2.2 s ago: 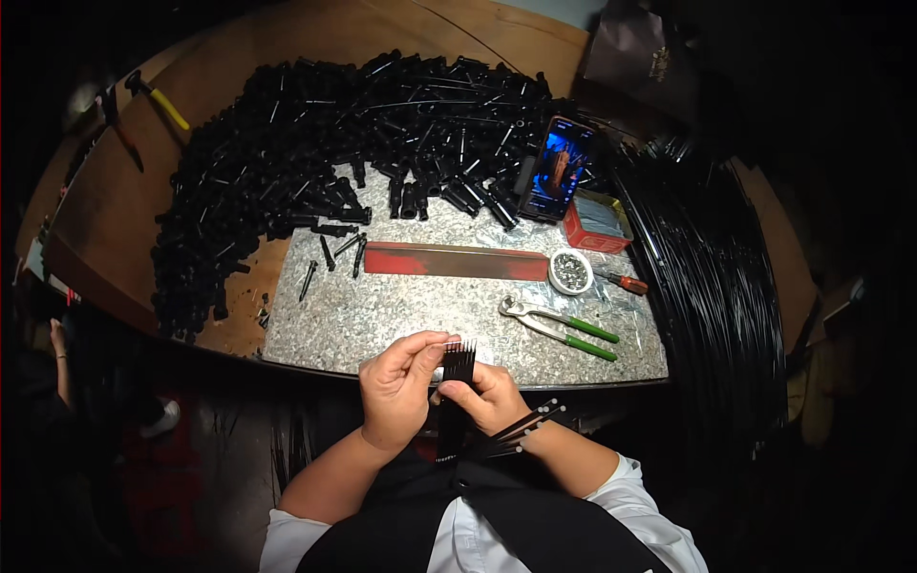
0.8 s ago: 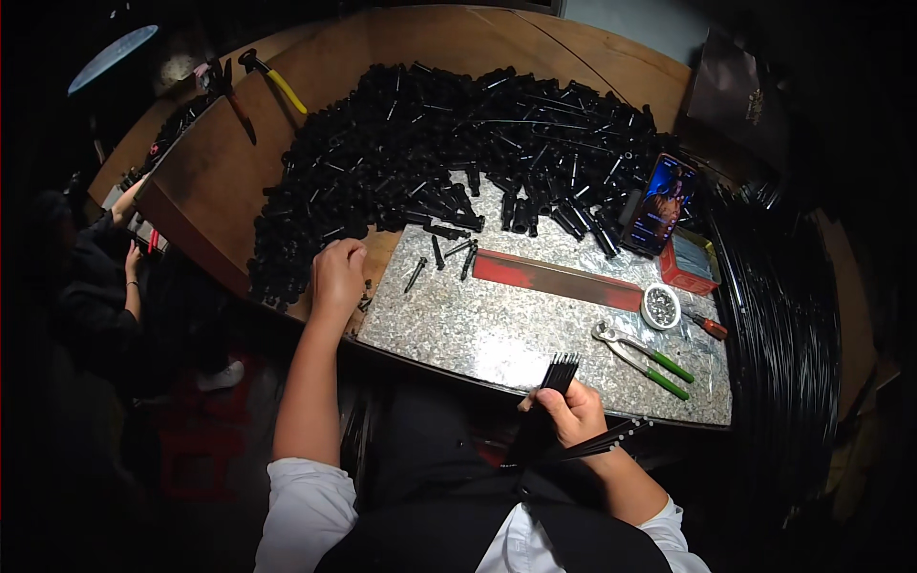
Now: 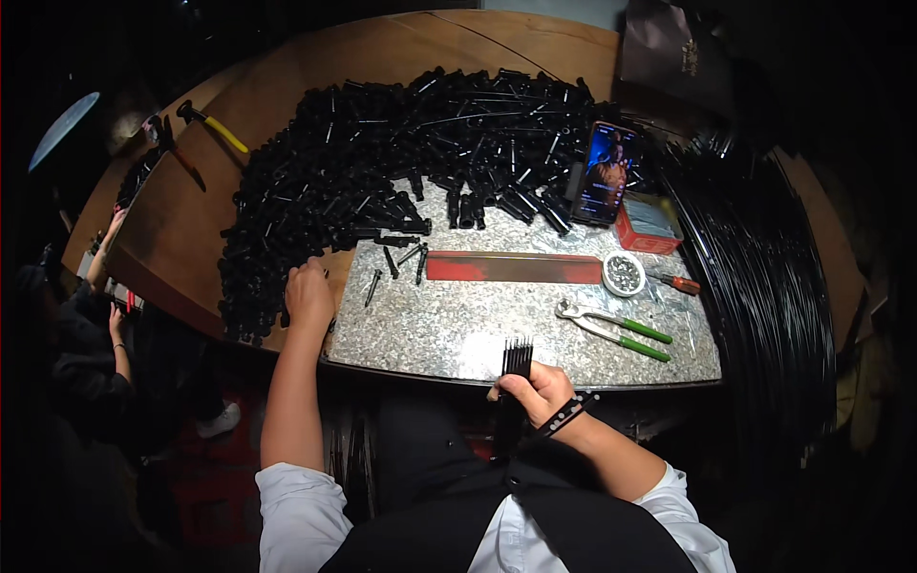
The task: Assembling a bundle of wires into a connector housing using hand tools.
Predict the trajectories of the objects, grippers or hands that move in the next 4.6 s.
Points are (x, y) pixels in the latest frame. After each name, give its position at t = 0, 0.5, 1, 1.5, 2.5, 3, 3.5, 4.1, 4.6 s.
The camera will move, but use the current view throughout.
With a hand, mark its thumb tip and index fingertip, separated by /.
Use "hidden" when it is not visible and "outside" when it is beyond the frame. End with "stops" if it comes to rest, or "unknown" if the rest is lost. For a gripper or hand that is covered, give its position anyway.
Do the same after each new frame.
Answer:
black plastic connector housing: (321, 272) (450, 317) (477, 321) (485, 318) (478, 319) (486, 322) (484, 323) stops
left hand: (322, 277)/(317, 269) (441, 314)/(449, 291) (471, 319)/(479, 295) (476, 318)/(483, 292) (471, 316)/(480, 294) (479, 321)/(487, 295) (478, 321)/(488, 295) (481, 330)/(494, 311) (486, 356)/(488, 328)

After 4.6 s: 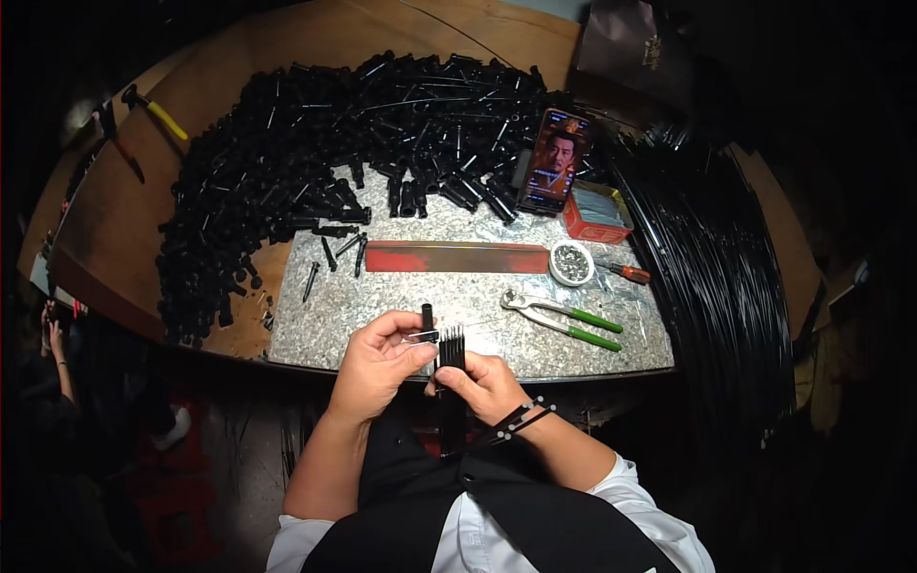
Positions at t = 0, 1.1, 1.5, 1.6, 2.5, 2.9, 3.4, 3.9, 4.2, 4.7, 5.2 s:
bundle of black metal-tipped ribs: (450, 394) (453, 403) (453, 397) (454, 399) (453, 402) (450, 401) (440, 401) (430, 404) (430, 404) (431, 402) (433, 397)
black plastic connector housing: (428, 324) (431, 331) (432, 328) (434, 327) (436, 336) (431, 332) (415, 335) (402, 351) (396, 346) (401, 343) (401, 336)
left hand: (431, 351)/(432, 322) (428, 353)/(436, 329) (435, 352)/(438, 328) (436, 349)/(439, 325) (432, 360)/(443, 337) (431, 354)/(440, 332) (415, 359)/(421, 337) (407, 373)/(416, 353) (402, 370)/(408, 346) (404, 367)/(410, 344) (409, 359)/(409, 333)
right hand: (441, 373)/(434, 381) (438, 384)/(434, 378) (440, 383)/(443, 375) (440, 383)/(441, 374) (439, 388)/(435, 378) (440, 383)/(434, 374) (430, 385)/(431, 381) (424, 398)/(434, 397) (425, 396)/(424, 393) (426, 391)/(429, 394) (427, 387)/(433, 389)

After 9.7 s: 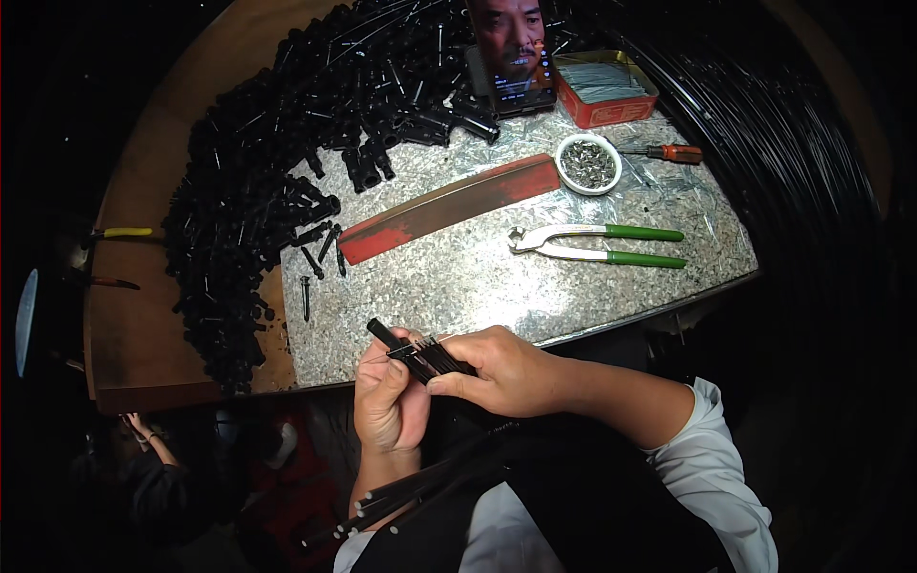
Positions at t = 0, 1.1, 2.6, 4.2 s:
black plastic connector housing: (387, 338) (391, 339) (384, 344) (380, 356)

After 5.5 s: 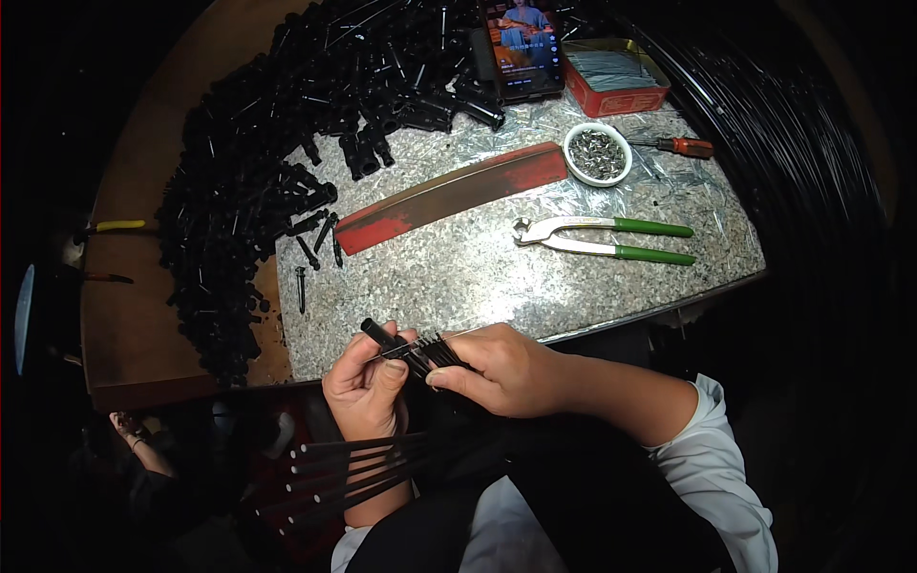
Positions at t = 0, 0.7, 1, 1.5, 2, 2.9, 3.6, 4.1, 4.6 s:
left hand: (397, 362)/(385, 328) (397, 357)/(383, 327) (395, 360)/(381, 325) (386, 363)/(374, 325) (386, 362)/(378, 323) (387, 367)/(377, 329) (385, 373)/(384, 335) (383, 379)/(389, 344) (380, 380)/(388, 344)

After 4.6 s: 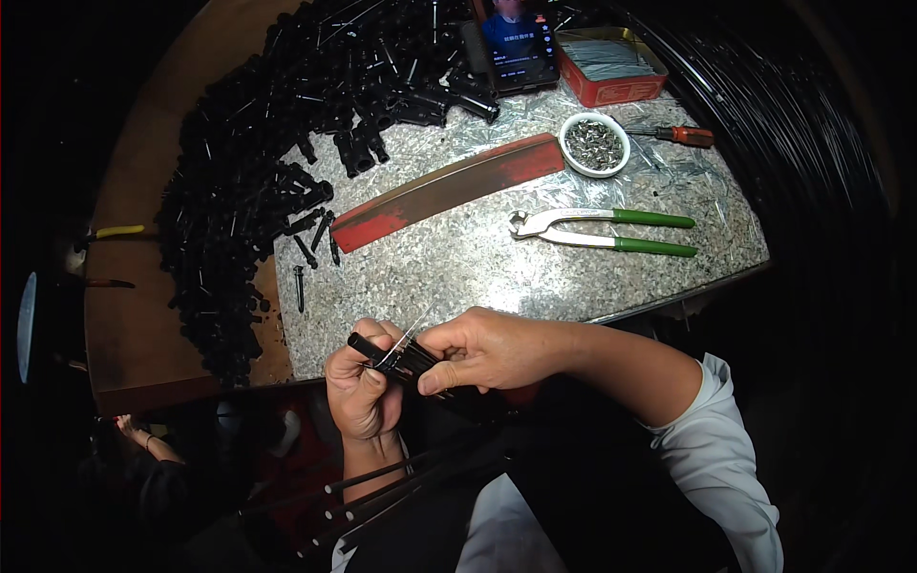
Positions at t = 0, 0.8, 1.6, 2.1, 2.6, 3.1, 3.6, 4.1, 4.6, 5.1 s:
bundle of black metal-tipped ribs: (437, 390) (438, 395) (434, 387) (434, 388) (433, 391) (451, 390) (459, 397) (453, 418) (452, 413) (449, 412)
black plastic connector housing: (368, 350) (375, 360) (369, 348) (370, 348) (376, 351) (405, 337) (405, 339) (416, 346) (421, 336) (424, 329)
left hand: (378, 378)/(385, 342) (386, 390)/(389, 355) (365, 376)/(390, 335) (366, 367)/(392, 336) (380, 371)/(401, 338) (395, 358)/(428, 327) (400, 362)/(414, 338) (405, 368)/(419, 344) (412, 361)/(432, 338) (411, 352)/(439, 331)
right hand: (425, 390)/(446, 386) (426, 396)/(449, 387) (421, 387)/(464, 373) (423, 381)/(466, 374) (423, 380)/(466, 374) (438, 374)/(444, 366) (446, 370)/(470, 376) (497, 375)/(508, 357) (436, 129)/(445, 119) (425, 131)/(429, 110)

